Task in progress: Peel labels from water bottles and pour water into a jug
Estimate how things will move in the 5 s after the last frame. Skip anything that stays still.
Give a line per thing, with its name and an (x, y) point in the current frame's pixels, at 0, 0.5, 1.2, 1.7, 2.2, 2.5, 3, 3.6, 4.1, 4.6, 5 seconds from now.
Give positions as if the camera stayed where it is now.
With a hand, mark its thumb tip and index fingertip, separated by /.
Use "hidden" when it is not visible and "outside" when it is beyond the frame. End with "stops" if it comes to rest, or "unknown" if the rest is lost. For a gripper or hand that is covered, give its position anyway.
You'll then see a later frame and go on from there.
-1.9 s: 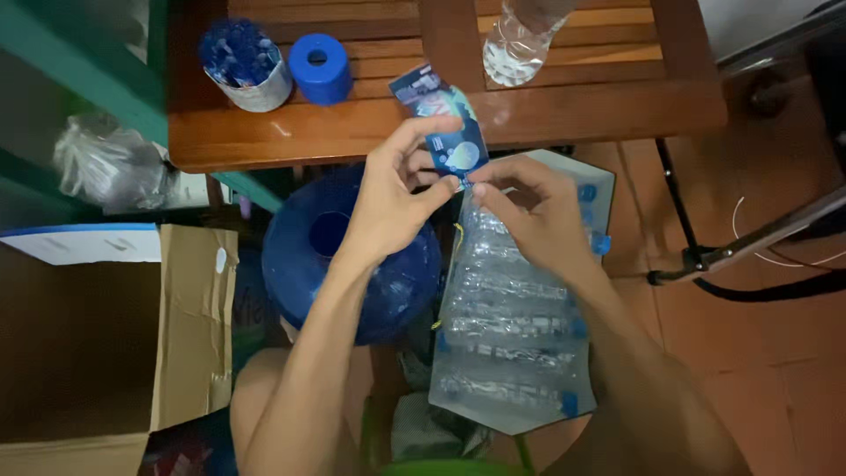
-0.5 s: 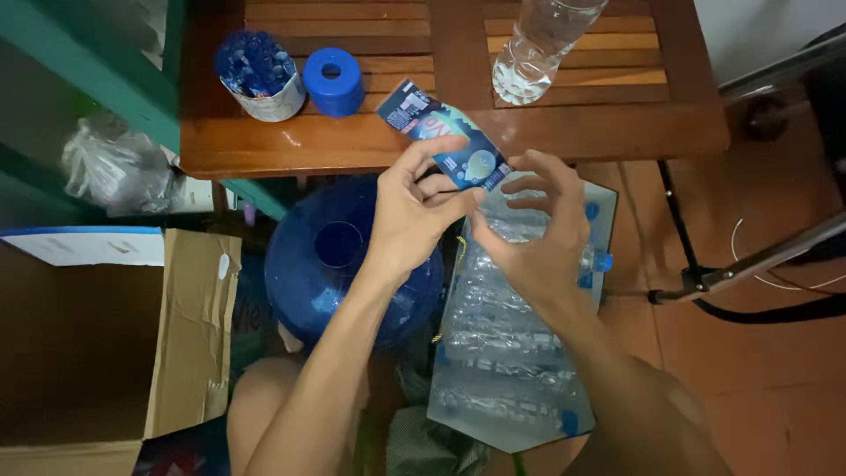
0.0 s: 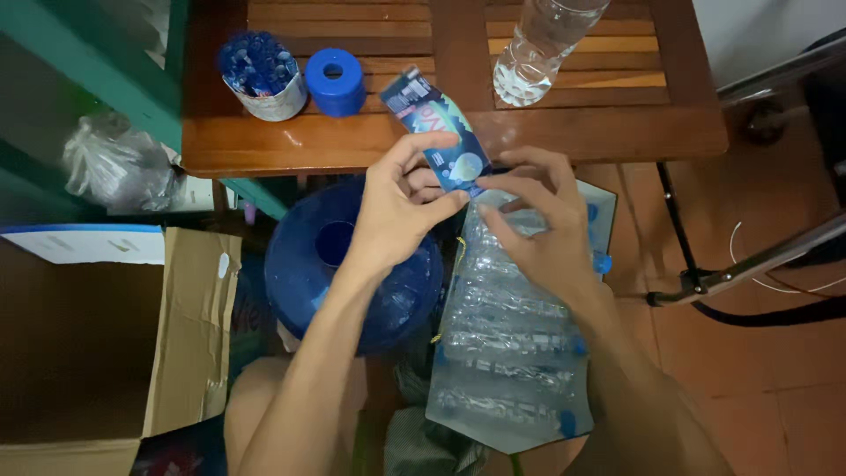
blue plastic bottle label: (440, 131) (451, 135) (441, 130) (447, 135) (449, 134) (470, 135) (461, 125) (460, 128) (480, 114) (473, 121) (469, 138)
left hand: (467, 196)/(457, 139) (465, 196)/(467, 140) (469, 194)/(452, 126) (473, 200)/(458, 128) (475, 189)/(444, 103) (457, 166)/(421, 149) (477, 213)/(487, 180) (471, 187)/(472, 181) (477, 184)/(469, 172) (471, 186)/(470, 162) (476, 175)/(472, 177)
right hand: (479, 203)/(481, 177) (481, 201)/(486, 185) (483, 196)/(495, 169) (492, 192)/(509, 165) (501, 186)/(513, 166) (512, 175)/(521, 167) (502, 182)/(507, 172) (487, 195)/(490, 178) (491, 193)/(493, 184) (484, 200)/(489, 183) (487, 197)/(494, 171)

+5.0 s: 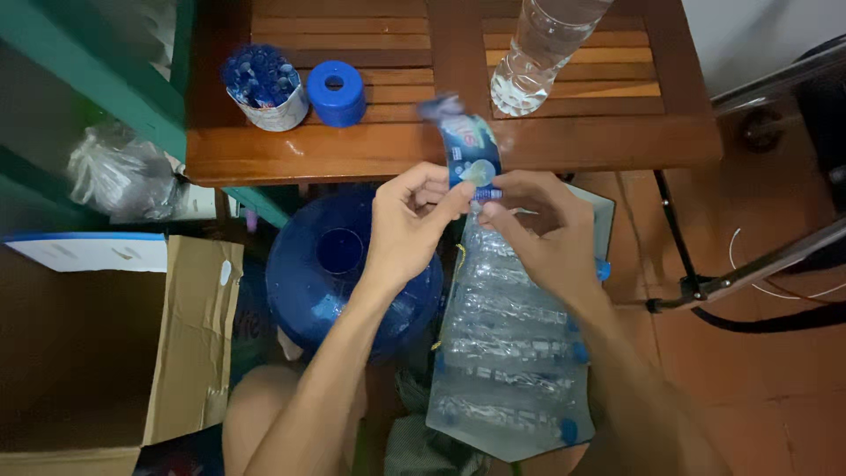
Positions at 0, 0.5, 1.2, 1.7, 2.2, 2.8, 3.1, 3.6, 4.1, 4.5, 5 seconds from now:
blue plastic bottle label: (468, 147) (475, 144) (452, 154) (458, 151) (464, 155) (446, 160) (448, 168) (450, 174) (452, 159) (453, 167) (453, 159)
left hand: (475, 183)/(471, 185) (487, 202)/(466, 187) (483, 203)/(450, 202) (477, 191)/(465, 179) (470, 181)/(465, 203) (487, 192)/(463, 207) (476, 188)/(466, 221) (496, 203)/(484, 220) (478, 177)/(481, 207) (502, 216)/(479, 186) (486, 195)/(465, 176)
right hand: (485, 204)/(492, 179) (487, 205)/(492, 191) (482, 206)/(485, 193) (482, 208)/(487, 187) (482, 206)/(487, 186) (487, 200)/(497, 172) (464, 218)/(493, 178) (468, 224)/(495, 179) (464, 221)/(521, 162) (466, 224)/(527, 154) (467, 220)/(534, 150)

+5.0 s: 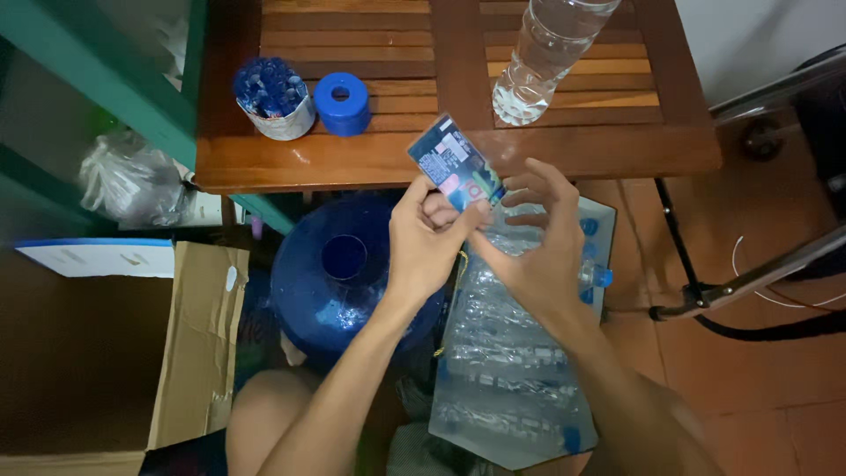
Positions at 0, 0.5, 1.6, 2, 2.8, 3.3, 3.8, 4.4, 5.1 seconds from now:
blue plastic bottle label: (456, 167) (462, 180) (460, 183) (468, 198) (465, 194) (473, 203) (461, 196) (470, 203) (474, 202)
left hand: (489, 202)/(468, 183) (494, 219)/(476, 207) (460, 187)/(461, 195) (490, 226)/(465, 178) (465, 197)/(460, 209) (496, 235)/(474, 191) (475, 203)/(463, 186) (489, 219)/(474, 203) (482, 201)/(496, 214)

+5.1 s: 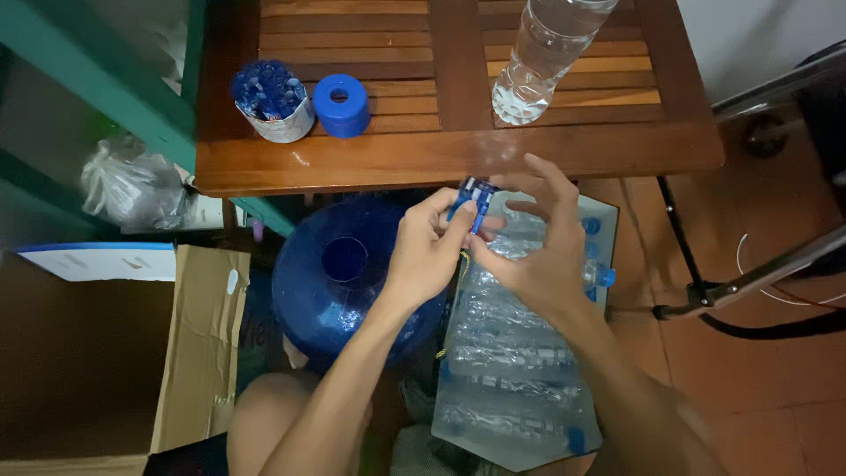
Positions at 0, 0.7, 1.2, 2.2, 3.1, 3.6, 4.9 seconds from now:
blue plastic bottle label: (473, 202) (489, 209) (492, 203) (486, 214) (316, 128) (235, 83) (247, 88)
left hand: (481, 201)/(495, 214) (486, 226)/(481, 207) (485, 211)/(485, 203) (478, 209)/(479, 195) (292, 140)/(306, 125) (279, 155)/(218, 109) (303, 166)/(250, 112)
right hand: (469, 239)/(535, 154) (482, 237)/(518, 165) (476, 237)/(524, 159) (474, 233)/(525, 159) (327, 132)/(331, 102) (236, 88)/(232, 69) (271, 110)/(253, 100)

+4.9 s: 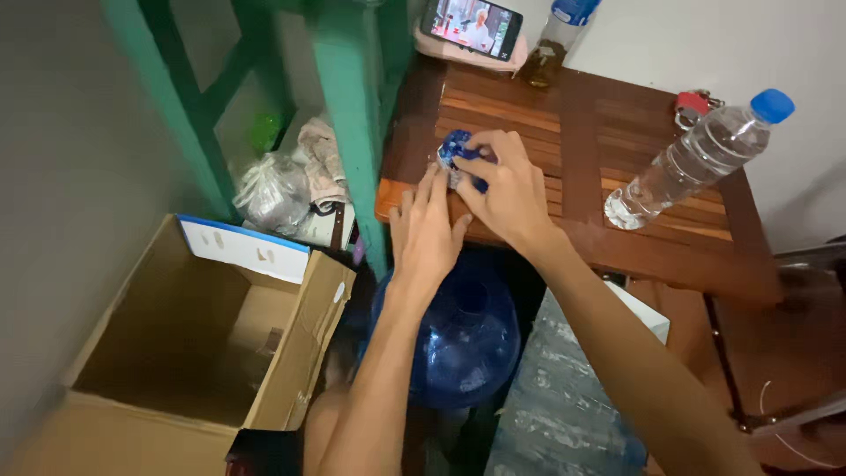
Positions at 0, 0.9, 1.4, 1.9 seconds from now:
clear water bottle with blue cap: (697, 160) (677, 198) (608, 306) (601, 309)
left hand: (467, 219)/(445, 171) (535, 210)/(531, 195) (640, 275)/(659, 248) (643, 275)/(657, 260)
right hand: (466, 175)/(456, 165) (616, 226)/(664, 194) (568, 346)/(587, 304) (563, 350)/(572, 311)

